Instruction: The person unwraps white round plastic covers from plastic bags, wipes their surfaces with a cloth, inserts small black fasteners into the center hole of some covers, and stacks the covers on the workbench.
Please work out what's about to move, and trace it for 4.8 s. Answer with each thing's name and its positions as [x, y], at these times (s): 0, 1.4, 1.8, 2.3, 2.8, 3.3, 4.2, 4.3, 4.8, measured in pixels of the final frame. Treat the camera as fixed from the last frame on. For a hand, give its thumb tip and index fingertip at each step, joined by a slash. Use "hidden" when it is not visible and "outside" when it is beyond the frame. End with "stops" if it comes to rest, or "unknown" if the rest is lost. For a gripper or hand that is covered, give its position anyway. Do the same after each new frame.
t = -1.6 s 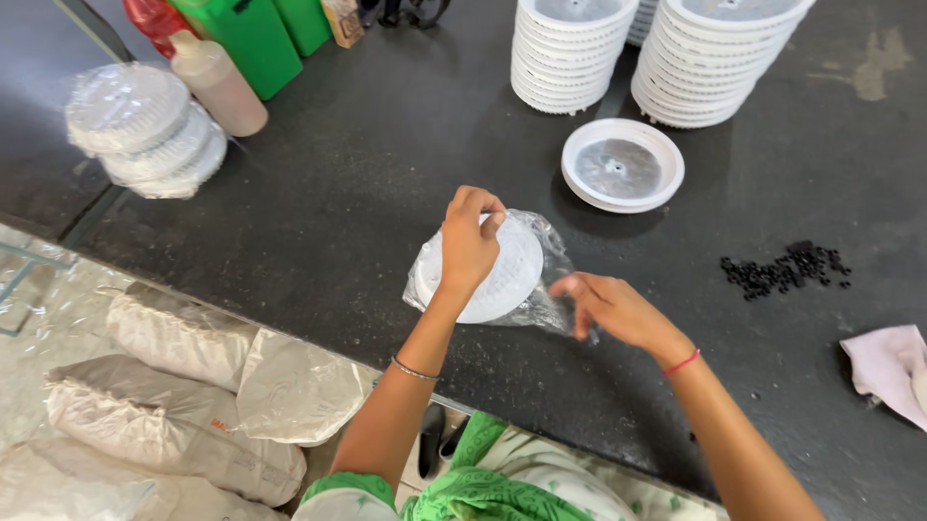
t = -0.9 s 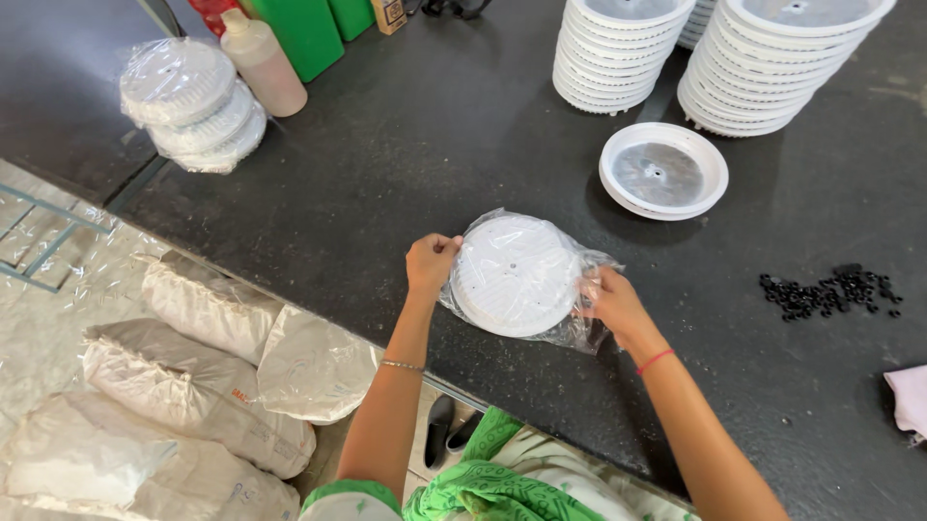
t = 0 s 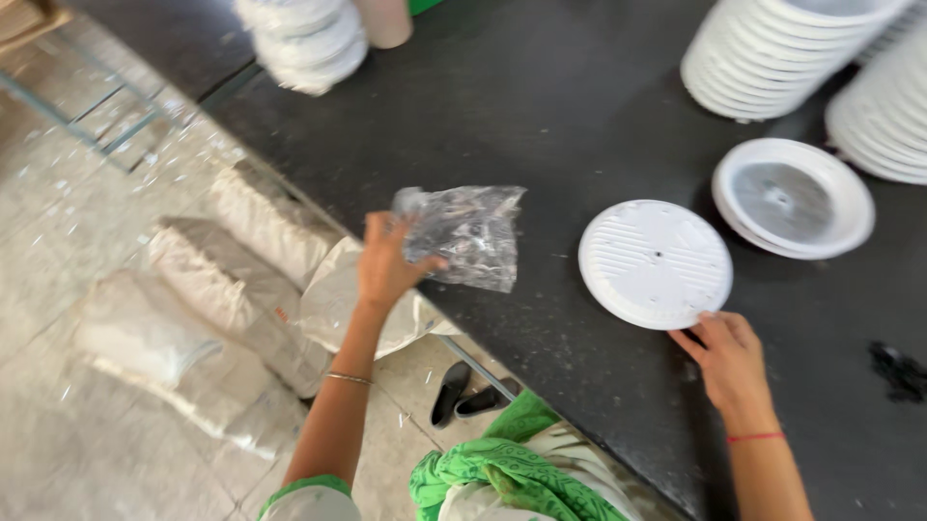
white round plastic cover: [656, 262] [654, 278] [645, 273] [681, 314] [859, 369] [742, 372] [703, 330] stops
white round plastic cover: hidden hidden hidden [640, 264] [640, 264] [629, 193] [621, 149] stops
left hand: [442, 259]/[412, 218] [379, 270]/[367, 268] [396, 288]/[387, 287] [326, 239]/[317, 235] [567, 255]/[569, 246] [633, 262]/[650, 200] [683, 254]/[686, 267] [678, 256]/[682, 268] [683, 263]/[689, 270]
right hand: [707, 316]/[703, 318] [707, 337]/[698, 334] [697, 328]/[690, 329] [755, 366]/[739, 360] outside [831, 428]/[808, 408] [876, 378]/[885, 374] [875, 374]/[884, 370] [869, 393]/[881, 389]

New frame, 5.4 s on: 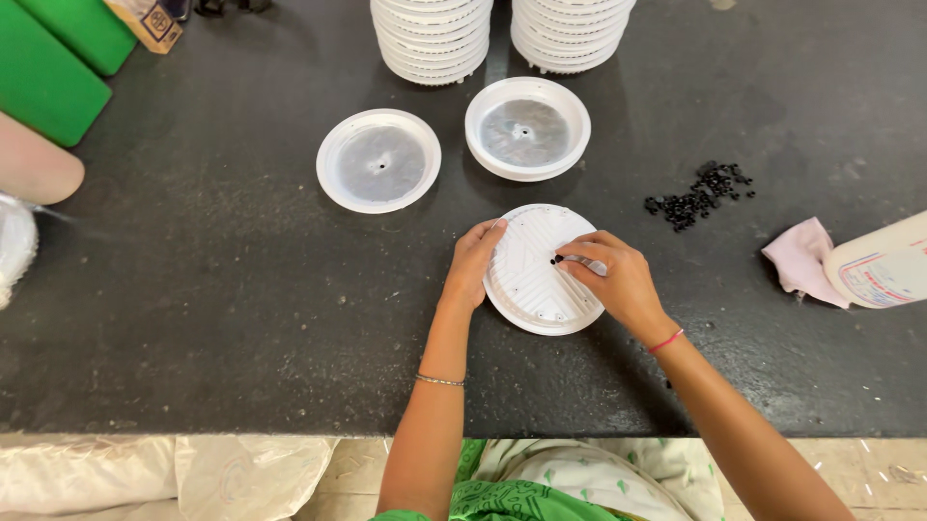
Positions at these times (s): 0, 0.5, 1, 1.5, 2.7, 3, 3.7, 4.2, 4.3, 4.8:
white round plastic cover: [547, 268] [547, 269] [548, 269] [548, 271] [537, 109] [531, 112] [530, 115] [531, 114] [532, 115] [562, 133]
white round plastic cover: [378, 161] [378, 161] [378, 161] [378, 161] [383, 166] [414, 214] stops
left hand: [500, 224]/[509, 223] [502, 224]/[511, 225] [507, 226]/[509, 225] [517, 233]/[511, 224] [440, 207]/[417, 192] [426, 202]/[423, 200] [349, 205]/[346, 200] stops
right hand: [566, 268]/[562, 253] [560, 270]/[557, 254] [555, 267]/[549, 195] [553, 271]/[542, 197] [552, 160]/[539, 150] [549, 164]/[535, 155] [546, 171]/[528, 158] [542, 175]/[530, 167] [542, 174]/[532, 166] [562, 201]/[559, 185]

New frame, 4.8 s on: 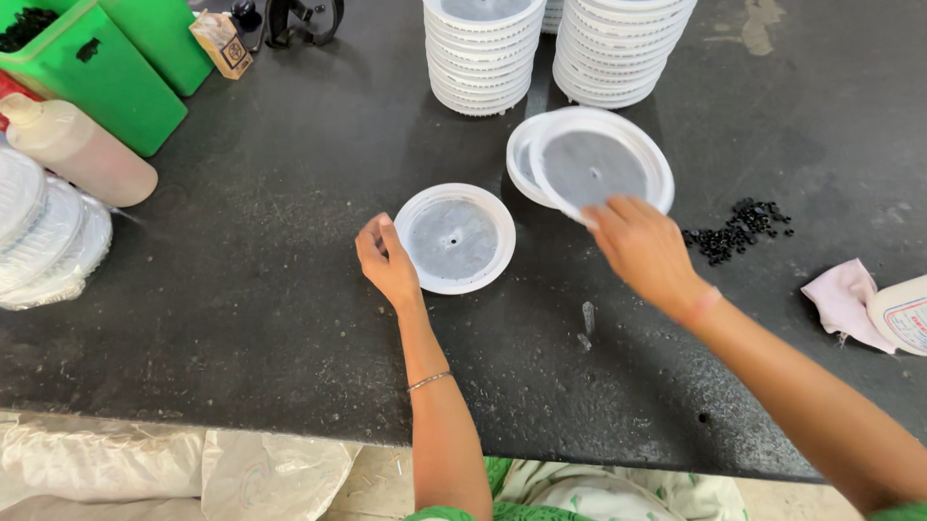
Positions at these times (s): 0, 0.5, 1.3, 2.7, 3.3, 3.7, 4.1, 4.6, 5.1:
white round plastic cover: [600, 168] [610, 319] [615, 320] [615, 320] [615, 320] [615, 320] [610, 318] [604, 321] [602, 320]
pale pink cloth: [846, 304] [846, 304] [705, 331] outside outside outside [701, 317] [665, 313] [667, 336]
white bottle with red-printed label: [902, 316] [902, 316] [902, 316] outside outside outside outside stops
left hand: [384, 221]/[382, 217] [411, 231]/[412, 229] [708, 338]/[707, 326] [615, 313]/[608, 296] [497, 280]/[490, 268] [544, 291]/[535, 276] [629, 327]/[622, 300] [621, 331]/[626, 306] [617, 332]/[626, 306]
right hand: [596, 232]/[594, 216] [665, 350]/[671, 331] [716, 378]/[721, 364] outside outside outside [730, 332]/[726, 308] [698, 346]/[673, 315] [702, 373]/[673, 330]

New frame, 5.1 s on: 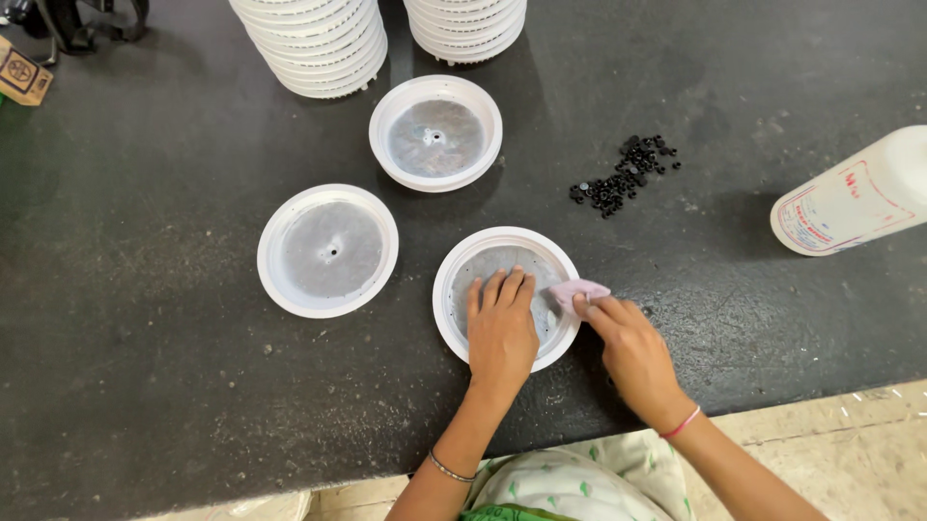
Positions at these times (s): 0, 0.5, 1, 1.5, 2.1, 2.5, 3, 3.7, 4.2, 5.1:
white round plastic cover: [507, 298] [506, 299] [507, 298] [511, 297] [509, 298] [508, 301] [508, 301] [492, 161] [438, 120] [432, 127]
white round plastic cover: [327, 250] [327, 250] [327, 250] [327, 250] [327, 250] [327, 250] [327, 250] [327, 250] [327, 250] [477, 343]
pale pink cloth: [578, 295] [579, 295] [568, 261] [508, 222] [428, 323] [592, 329] [553, 363] [656, 321] [657, 312] [579, 302]
left hand: [525, 306]/[529, 277] [523, 306]/[527, 277] [523, 305]/[527, 277] [530, 310]/[529, 276] [564, 394]/[562, 374] [378, 376]/[377, 367] [493, 375]/[480, 346] [475, 238]/[492, 215] [446, 175]/[455, 153] [505, 341]/[484, 297]
right hand: [610, 329]/[576, 293] [608, 326]/[574, 294] [582, 294]/[564, 266] [529, 241]/[502, 227] [461, 321]/[431, 331] [626, 334]/[585, 333] [596, 371]/[568, 356] [667, 317]/[666, 305] [660, 295]/[658, 287] [593, 300]/[586, 285]

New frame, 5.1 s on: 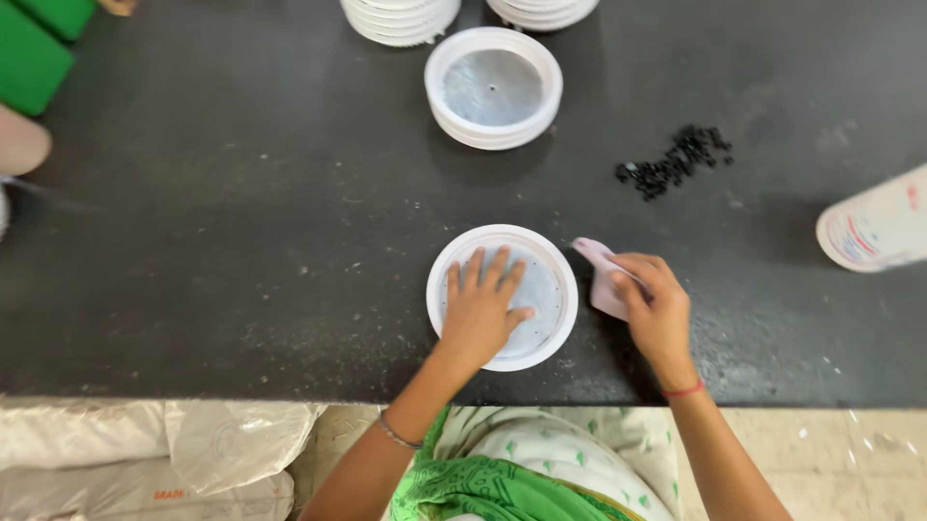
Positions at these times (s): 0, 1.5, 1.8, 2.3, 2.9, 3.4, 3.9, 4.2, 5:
white round plastic cover: [501, 297] [509, 271] stops
pale pink cloth: [605, 278] [569, 243] [572, 259] [575, 269] [626, 304] outside outside outside outside
white bottle with red-printed label: [878, 223] [878, 223] [878, 223] [878, 223] [878, 223] [878, 223] outside outside [920, 207]
left hand: [526, 305]/[513, 259] [547, 282]/[529, 235] [548, 280]/[529, 235] [546, 281]/[529, 234] [543, 278]/[526, 232] stops
right hand: [620, 278]/[616, 262] [587, 266]/[576, 254] [590, 286]/[576, 267] [593, 280]/[584, 267] [638, 308]/[628, 302] outside outside outside outside

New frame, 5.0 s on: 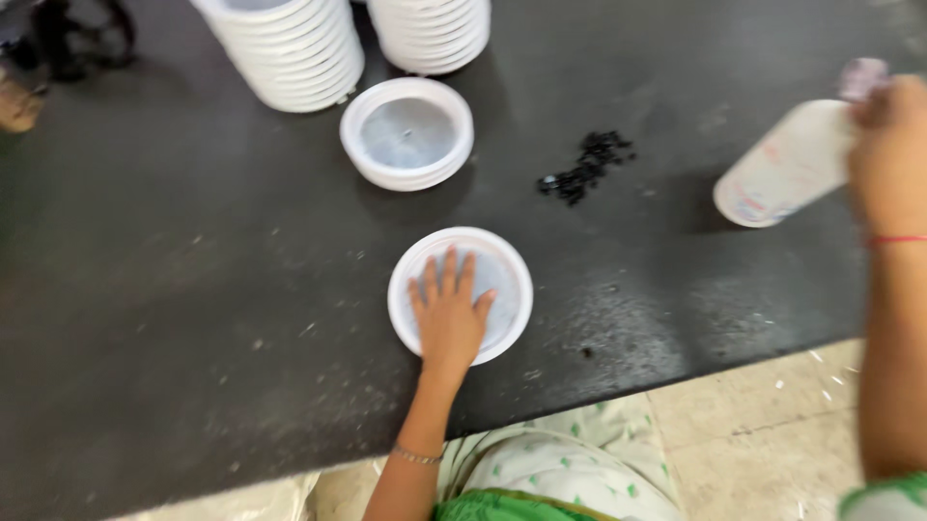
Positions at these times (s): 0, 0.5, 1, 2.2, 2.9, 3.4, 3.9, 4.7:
white round plastic cover: [461, 295] [462, 293] [462, 294] [464, 289] [464, 293] [463, 292] [464, 292] [475, 281]
pale pink cloth: [863, 81] [525, 275] [520, 295] [438, 361] [493, 244] [491, 242] [525, 359] [803, 202]
left hand: [491, 295]/[468, 256] [494, 309]/[471, 273] [497, 315]/[476, 277] [414, 374]/[411, 367] [493, 291]/[469, 275] [487, 285]/[461, 271] [425, 291]/[412, 271] [443, 337]/[443, 319]
right hand: [834, 108]/[846, 101] [558, 292]/[542, 280] [546, 293]/[528, 286] [474, 360]/[446, 360] [519, 254]/[498, 249] [513, 249]/[497, 250] [543, 356]/[530, 351] [807, 195]/[819, 197]

